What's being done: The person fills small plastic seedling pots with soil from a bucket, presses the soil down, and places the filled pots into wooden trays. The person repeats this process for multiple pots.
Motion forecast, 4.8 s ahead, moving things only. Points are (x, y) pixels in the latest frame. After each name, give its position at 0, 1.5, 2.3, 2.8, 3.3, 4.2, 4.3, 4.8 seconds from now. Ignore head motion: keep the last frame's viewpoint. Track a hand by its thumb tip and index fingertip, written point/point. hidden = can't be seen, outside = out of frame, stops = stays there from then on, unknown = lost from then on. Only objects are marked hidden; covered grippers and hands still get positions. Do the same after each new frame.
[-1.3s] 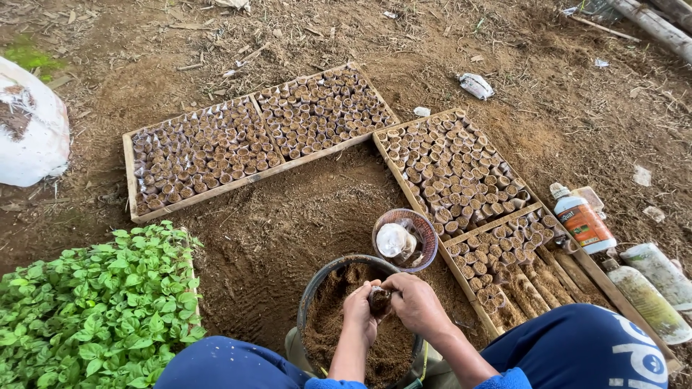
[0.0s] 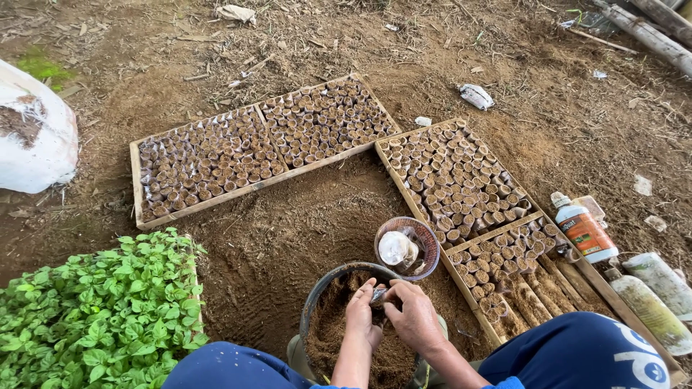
left hand: (366, 285)/(373, 278) (368, 281)/(385, 280) (370, 281)/(380, 285) (373, 283)/(381, 284) (373, 287)/(382, 289) stops
right hand: (387, 308)/(386, 307) (392, 293)/(385, 292) (388, 302)/(386, 284) (384, 311)/(385, 301) (392, 309)/(391, 307) (384, 316)/(382, 317) (383, 313)/(382, 314) (383, 305)/(383, 304)

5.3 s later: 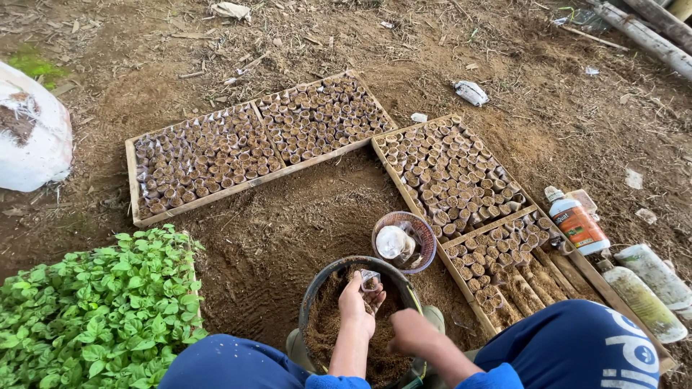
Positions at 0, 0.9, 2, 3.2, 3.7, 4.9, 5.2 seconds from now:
left hand: (355, 274)/(367, 273) (355, 279)/(366, 283) (361, 280)/(372, 287) (360, 281)/(374, 283) (354, 278)/(365, 277) (362, 280)/(376, 287) (361, 280)/(376, 286)
right hand: (391, 354)/(396, 342) (400, 294)/(389, 284) (381, 294)/(371, 284) (388, 298)/(373, 290) (385, 360)/(380, 346) (389, 294)/(372, 286) (386, 290)/(381, 273)

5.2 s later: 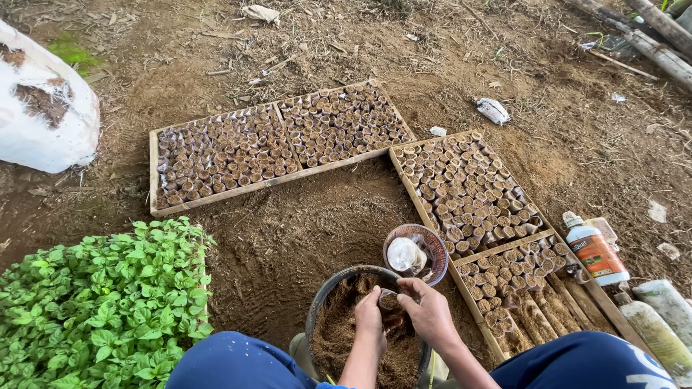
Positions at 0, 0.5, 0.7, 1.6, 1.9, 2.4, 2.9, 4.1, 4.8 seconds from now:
small clear plastic seedling pot: (389, 303) (392, 299) (391, 299) (379, 293) (375, 291) (378, 296) (389, 304) (395, 300) (388, 301)
left hand: (374, 287)/(389, 295) (380, 288)/(395, 297) (379, 288)/(396, 295) (362, 285)/(376, 281) (360, 283)/(375, 283) (363, 285)/(379, 283) (376, 288)/(394, 294) (385, 284)/(405, 289) (377, 283)/(394, 284)
right hand: (401, 300)/(397, 283) (395, 302)/(394, 292) (393, 301)/(393, 292) (397, 327)/(387, 319) (389, 372)/(379, 352) (404, 317)/(400, 310) (405, 308)/(393, 299) (399, 298)/(395, 288) (390, 308)/(388, 301)

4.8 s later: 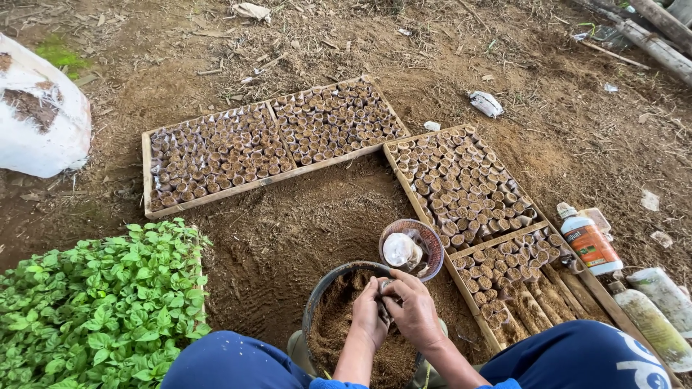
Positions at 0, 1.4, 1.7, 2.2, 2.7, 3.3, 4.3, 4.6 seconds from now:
small clear plastic seedling pot: (383, 296) (390, 292) (391, 291) (391, 290) (393, 288) (394, 290) (344, 274) (352, 275)
left hand: (371, 278)/(388, 279) (378, 281)/(392, 275) (381, 281)/(394, 273) (379, 280)/(394, 274) (382, 280)/(396, 272) (383, 281)/(399, 276) (327, 266)/(338, 261) (335, 266)/(347, 261)
right hand: (385, 302)/(383, 296) (395, 291)/(394, 280) (392, 291)/(393, 280) (396, 297)/(393, 281) (394, 288)/(394, 278) (393, 295)/(393, 279) (359, 346)/(357, 329) (373, 346)/(367, 343)

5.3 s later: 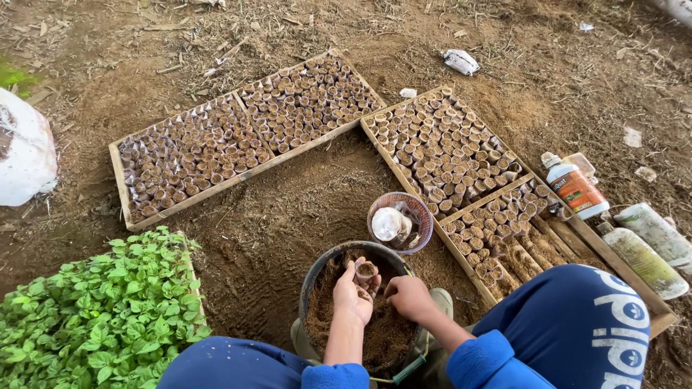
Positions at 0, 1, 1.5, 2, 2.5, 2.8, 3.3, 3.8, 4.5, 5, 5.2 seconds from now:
small clear plastic seedling pot: (365, 276) (370, 279) (374, 280) (372, 274) (366, 275) (365, 276) (373, 279) stops
left hand: (349, 263)/(362, 258) (358, 268)/(370, 267) (364, 266)/(379, 267) (358, 264)/(372, 257) (350, 265)/(367, 266) (350, 265)/(363, 260) (363, 264)/(377, 266) (369, 262)/(385, 266) stops
right hand: (391, 303)/(388, 297) (383, 274)/(379, 262) (380, 274)/(373, 270) (385, 270)/(382, 259) (390, 329)/(393, 317) (387, 313)/(385, 312) (385, 279)/(376, 264) (380, 277)/(376, 268) (377, 277)/(373, 268) stops

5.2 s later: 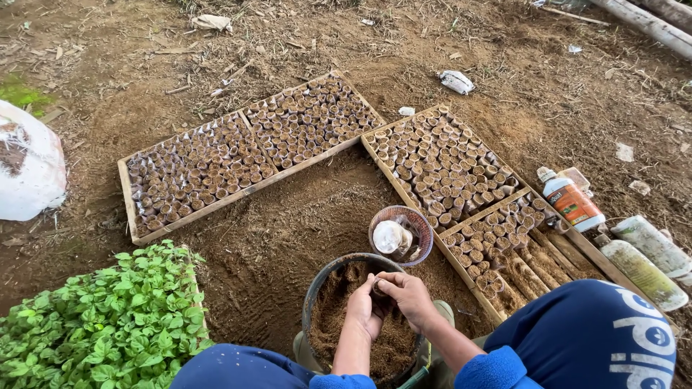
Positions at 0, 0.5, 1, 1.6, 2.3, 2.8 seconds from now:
right hand: (380, 284)/(374, 277) (380, 287)/(375, 277) (385, 281)/(376, 273) (380, 285)/(376, 277) (393, 309)/(374, 266) (383, 304)/(379, 279)

